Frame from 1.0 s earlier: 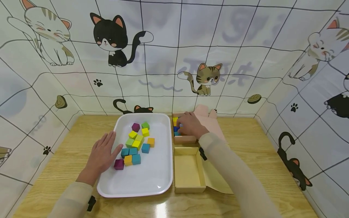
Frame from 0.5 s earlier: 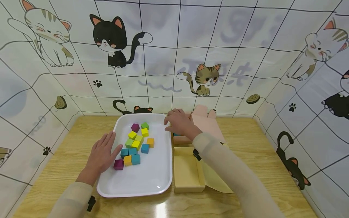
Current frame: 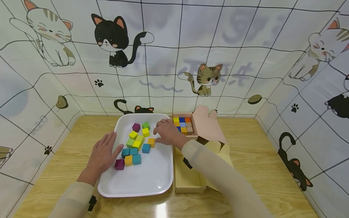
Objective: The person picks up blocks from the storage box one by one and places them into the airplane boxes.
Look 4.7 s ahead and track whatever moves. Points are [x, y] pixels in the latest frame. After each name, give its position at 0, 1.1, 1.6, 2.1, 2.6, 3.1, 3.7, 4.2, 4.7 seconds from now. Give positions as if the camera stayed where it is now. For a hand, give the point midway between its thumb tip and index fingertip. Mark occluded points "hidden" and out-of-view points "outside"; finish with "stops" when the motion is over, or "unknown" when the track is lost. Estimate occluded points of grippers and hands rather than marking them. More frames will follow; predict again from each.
orange block: [152, 142] [152, 142] [154, 135] [167, 122] [183, 124] [185, 129] [184, 131] stops
right hand: [156, 138] [154, 143] [157, 135] [170, 122] [185, 124] [188, 130] [187, 131] stops

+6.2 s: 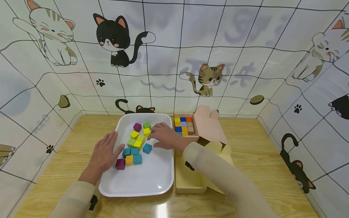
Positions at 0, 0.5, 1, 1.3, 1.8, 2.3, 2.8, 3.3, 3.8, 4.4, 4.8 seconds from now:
teal block: [147, 148] [147, 148] [148, 151] [149, 147] [161, 131] [186, 122] [192, 130] [191, 132] [190, 133] [191, 134] hidden
right hand: [153, 144] [150, 148] [149, 151] [151, 148] [164, 132] [187, 123] [194, 130] [194, 133] [194, 134] [189, 126] [186, 127]

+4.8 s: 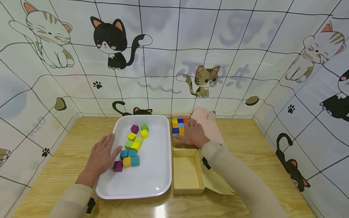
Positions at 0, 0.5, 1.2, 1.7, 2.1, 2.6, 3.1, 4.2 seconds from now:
pink cardboard box: [184, 130] [184, 130] [195, 129] [200, 129] [204, 128] [208, 129] hidden [227, 129]
right hand: [183, 128] [184, 130] [196, 130] [202, 128] [205, 128] [210, 128] unknown

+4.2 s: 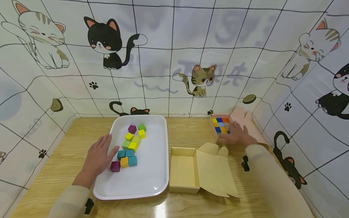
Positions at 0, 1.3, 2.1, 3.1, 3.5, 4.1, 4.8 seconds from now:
yellow cardboard box: [184, 170] [184, 170] [185, 168] [173, 156] [170, 148] [169, 148] [172, 145]
white plastic tray: [135, 157] [135, 157] [135, 157] [119, 158] stops
right hand: [227, 128] [197, 161] [197, 165] [184, 156] [181, 148] [179, 147] [177, 144]

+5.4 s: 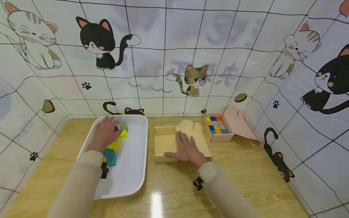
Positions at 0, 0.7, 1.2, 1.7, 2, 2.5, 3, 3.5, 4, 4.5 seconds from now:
yellow block: [124, 134] [126, 133] [126, 133] [126, 130] [129, 124] [149, 123] [162, 129] [163, 134] [161, 138] [160, 138]
left hand: [122, 127] [123, 134] [125, 135] [124, 132] [127, 126] [147, 125] [161, 130] [164, 135] [161, 138] [161, 137]

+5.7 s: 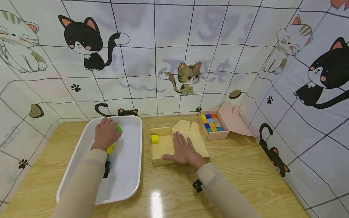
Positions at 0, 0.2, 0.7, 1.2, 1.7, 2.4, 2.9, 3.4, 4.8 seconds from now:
green block: [118, 130] [119, 130] [121, 132] [124, 134] [128, 128] [151, 124] [161, 132] [161, 138] [161, 138]
left hand: [120, 129] [119, 130] [119, 132] [122, 135] [126, 128] [151, 125] [162, 133] [162, 138] [117, 126]

